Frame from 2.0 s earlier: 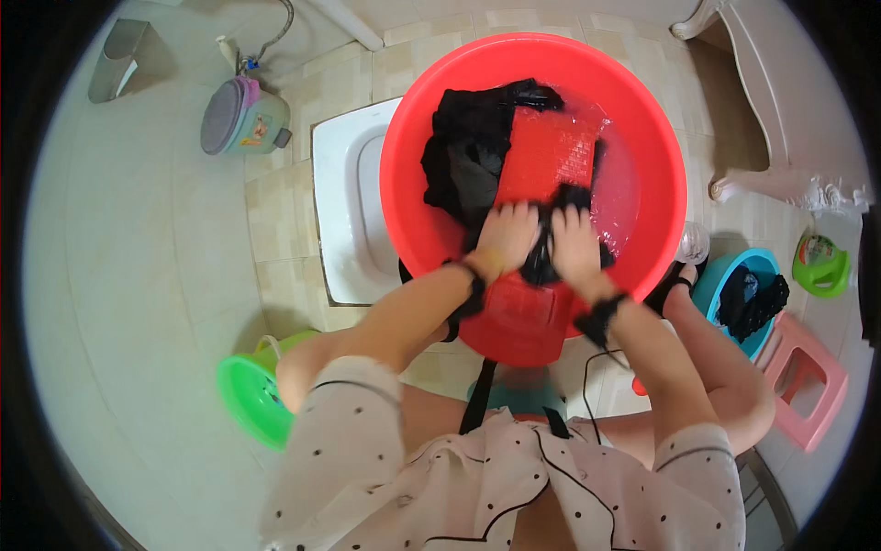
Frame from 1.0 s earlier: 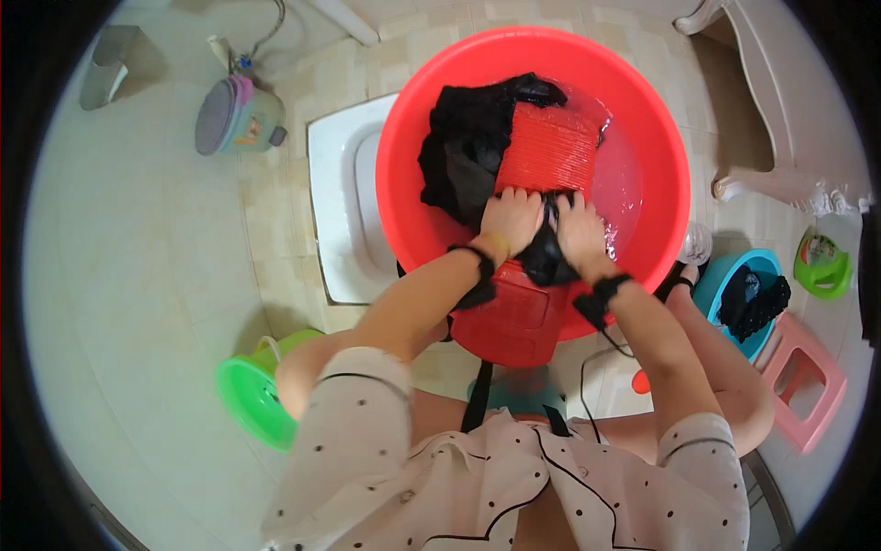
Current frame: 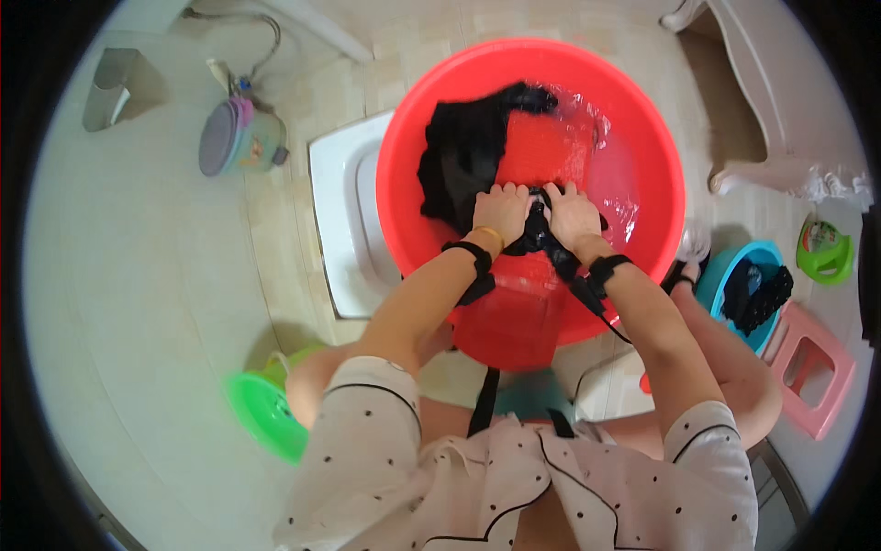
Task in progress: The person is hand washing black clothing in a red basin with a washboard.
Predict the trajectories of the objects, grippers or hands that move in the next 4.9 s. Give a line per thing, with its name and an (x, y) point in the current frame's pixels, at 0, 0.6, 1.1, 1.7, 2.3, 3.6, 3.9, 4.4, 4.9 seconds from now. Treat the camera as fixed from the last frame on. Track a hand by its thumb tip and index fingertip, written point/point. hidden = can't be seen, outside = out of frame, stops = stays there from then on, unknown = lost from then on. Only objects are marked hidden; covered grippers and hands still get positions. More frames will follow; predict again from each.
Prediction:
wet black garment: (537, 225) (538, 245) (553, 201) (612, 185) (637, 222) (548, 217) (548, 221) (542, 230) (533, 280)
left hand: (528, 209)/(516, 202) (525, 231)/(516, 206) (537, 188)/(527, 156) (524, 249)/(490, 262) (539, 231)/(489, 214) (531, 215)/(523, 193) (531, 235)/(528, 194) (523, 239)/(516, 205) (527, 288)/(526, 252)
right hand: (544, 216)/(546, 192) (534, 227)/(549, 201) (574, 181)/(592, 178) (591, 237)/(585, 220) (658, 217)/(656, 206) (559, 214)/(565, 163) (564, 232)/(577, 200) (553, 242)/(570, 215) (539, 295)/(552, 259)

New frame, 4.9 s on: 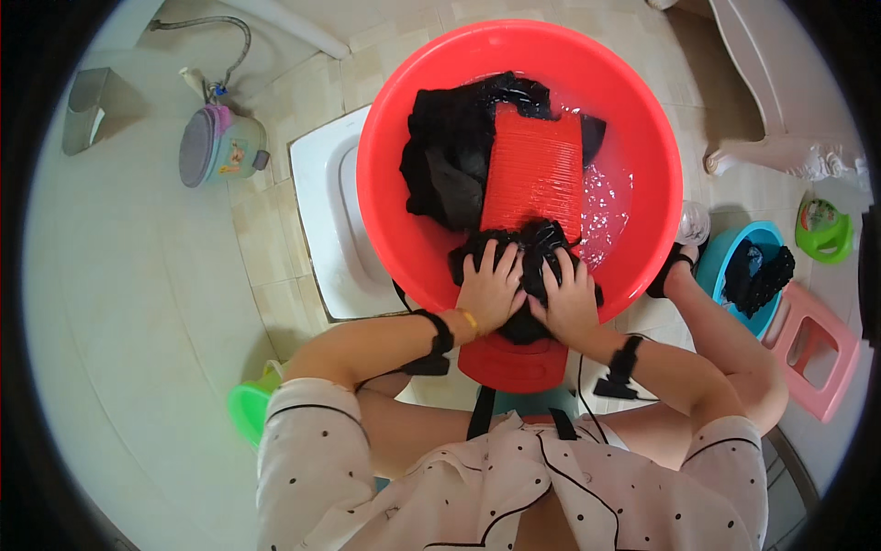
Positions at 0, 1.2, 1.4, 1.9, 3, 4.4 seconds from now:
wet black garment: (529, 275) (525, 205) (541, 229) (519, 271) (550, 238) (556, 268)
left hand: (522, 283)/(519, 247) (523, 192)/(509, 177) (525, 242)/(513, 205) (503, 300)/(494, 266) (528, 268)/(526, 231) (521, 278)/(523, 231)
right hand: (535, 290)/(547, 252) (544, 202)/(548, 174) (546, 258)/(553, 213) (527, 302)/(529, 252) (567, 280)/(578, 236) (568, 280)/(572, 253)

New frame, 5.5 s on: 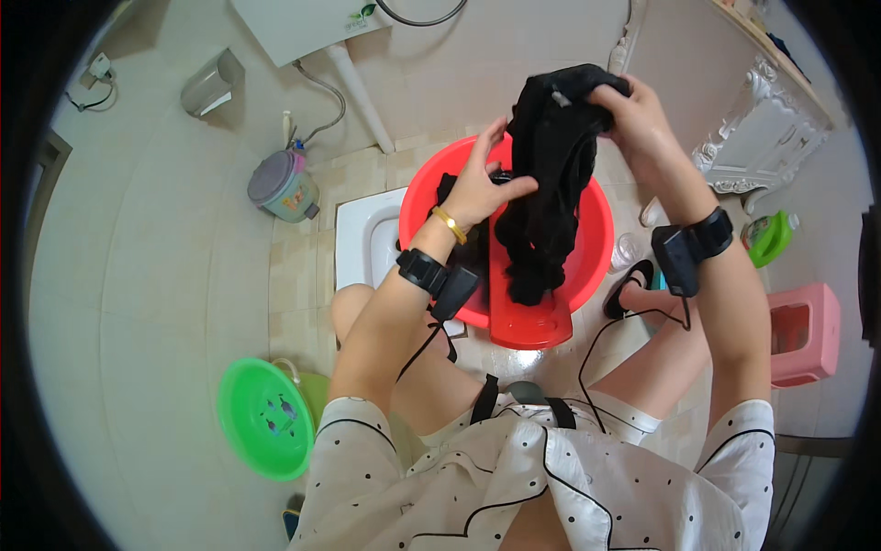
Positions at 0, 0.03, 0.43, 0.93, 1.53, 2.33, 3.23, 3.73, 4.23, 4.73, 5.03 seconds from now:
wet black garment: (553, 172) (557, 169) (559, 113) (511, 219) (530, 240) (511, 235) (504, 254) (515, 252) (523, 268) (515, 263) (516, 264)
left hand: (540, 183)/(510, 121) (539, 192)/(506, 126) (551, 242)/(533, 192) (525, 266)/(525, 264) (537, 248)/(542, 237) (543, 267)/(553, 267) (539, 264)/(548, 266) (534, 263)/(548, 266) (548, 263)/(557, 263) (535, 253)/(543, 257) (533, 248)/(550, 256)
right hand: (592, 96)/(588, 89) (598, 79)/(591, 76) outside (531, 139)/(526, 142) (588, 236)/(547, 253) (538, 245)/(551, 257) (537, 256)/(546, 253) (557, 288)/(565, 273) (560, 256)/(569, 251) (547, 300)/(548, 273) (530, 294)/(533, 273)

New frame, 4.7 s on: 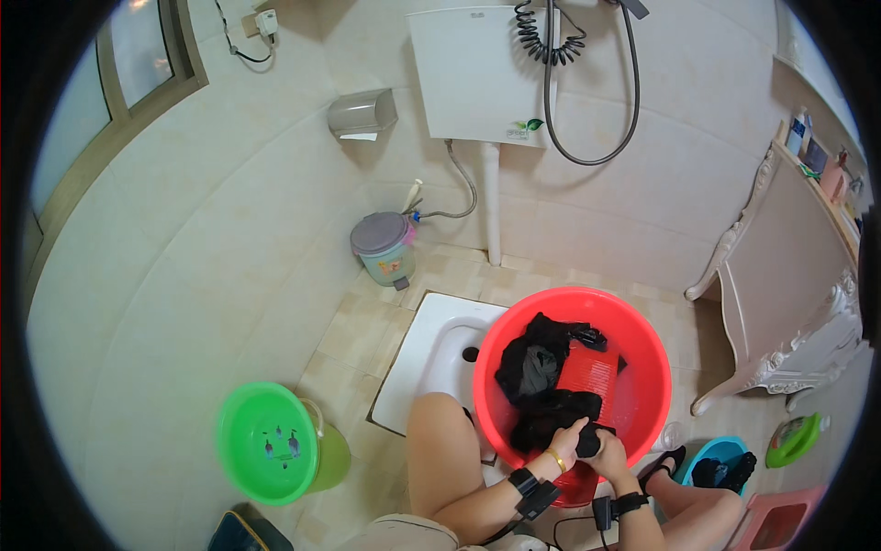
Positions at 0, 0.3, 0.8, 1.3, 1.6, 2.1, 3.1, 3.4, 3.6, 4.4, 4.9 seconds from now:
wet black garment: (562, 420) (565, 426) (567, 430) (565, 438) (582, 445) (582, 443) (576, 439) (586, 450) (591, 437) (598, 420) (602, 427)
left hand: (583, 417)/(588, 423) (585, 414)/(596, 427) (594, 428)/(600, 431) (592, 422)/(604, 429) (585, 413)/(602, 420) (582, 421)/(595, 424) (577, 412)/(589, 417) (579, 406)/(586, 404) (605, 406)/(611, 402) (604, 391)/(595, 381) (592, 392)/(599, 399)
right hand: (576, 463)/(587, 439) (567, 459)/(578, 442) (609, 418)/(618, 423) (584, 466)/(597, 440) (571, 469)/(585, 445) (608, 439)/(625, 421) (591, 423)/(600, 419) (610, 429)/(613, 417) (617, 404)/(602, 399) (628, 399)/(623, 390) (606, 392)/(610, 395)

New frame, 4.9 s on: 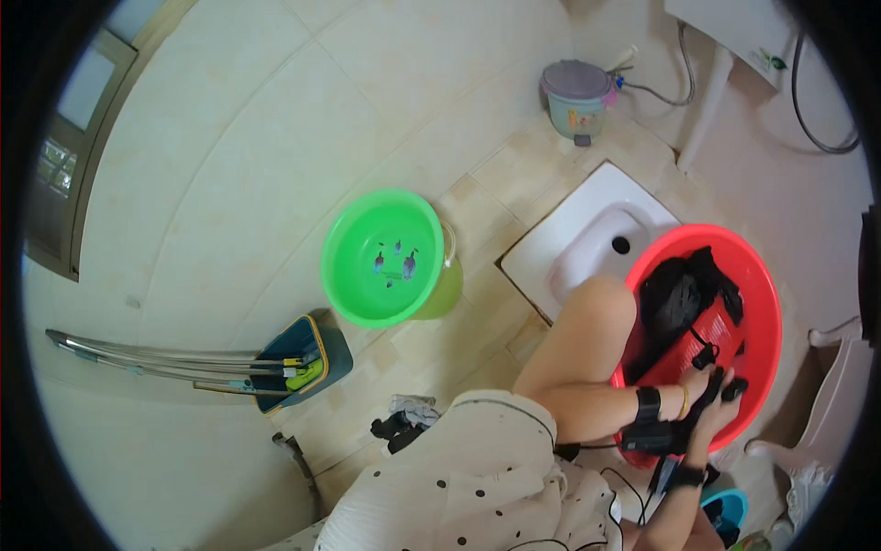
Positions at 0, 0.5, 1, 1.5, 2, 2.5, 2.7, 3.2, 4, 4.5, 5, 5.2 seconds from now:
wet black garment: (699, 406) (701, 412) (712, 413) (697, 415) (699, 414) (713, 415) (705, 408) (718, 414) (709, 403) (722, 411) (718, 408) (728, 399)
left hand: (715, 365)/(714, 377) (719, 368)/(724, 379) (739, 367)/(741, 376) (718, 362)/(711, 368) (722, 373)/(724, 384) (720, 361)/(717, 368) (719, 381)/(716, 388) (720, 428)/(719, 383) (711, 370)/(707, 378) (685, 347)/(675, 347) (682, 351)/(667, 353) (719, 354)/(702, 354)
right hand: (726, 375)/(725, 380) (713, 417)/(709, 404) (712, 435)/(713, 416) (703, 402)/(717, 392) (723, 398)/(726, 387) (722, 407)/(734, 402) (701, 394)/(717, 390) (748, 394)/(746, 389) (727, 379)/(732, 374) (738, 396)/(749, 389) (719, 401)/(732, 398) (743, 397)/(750, 400)

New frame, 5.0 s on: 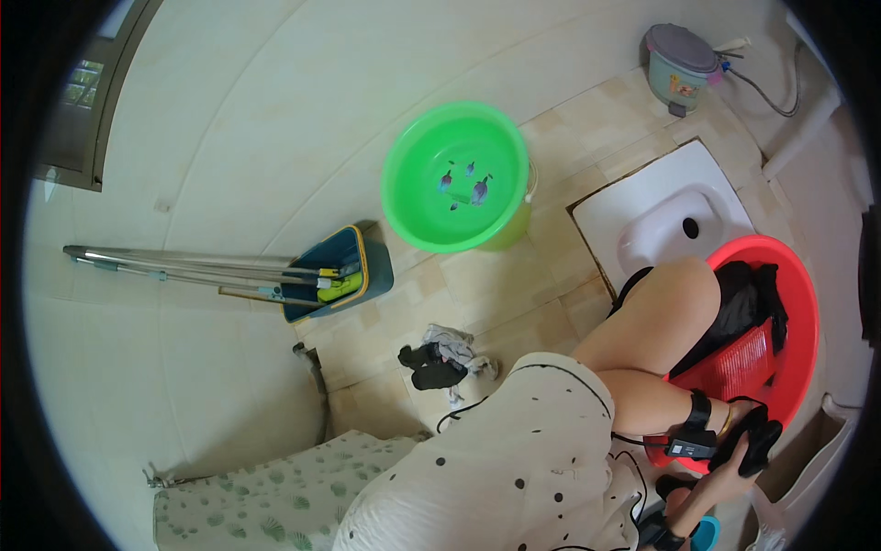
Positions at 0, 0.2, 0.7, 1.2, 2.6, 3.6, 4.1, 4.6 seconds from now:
wet black garment: (745, 441) (751, 433) (739, 428) (748, 417) (719, 430) (719, 420) (729, 416) (720, 411)
left hand: (734, 369)/(718, 364) (762, 386)/(745, 378) (758, 406)/(729, 419) (750, 421)/(747, 438) (737, 416)/(735, 427) (736, 399)/(723, 403) (749, 416)/(748, 415) (730, 426)/(732, 430)
right hand: (749, 435)/(758, 436) (762, 437)/(765, 443) (756, 449)/(761, 454) (750, 426)/(758, 432) (732, 441)/(750, 441) (724, 427)/(742, 424) (710, 438)/(739, 422) (714, 422)/(732, 424)

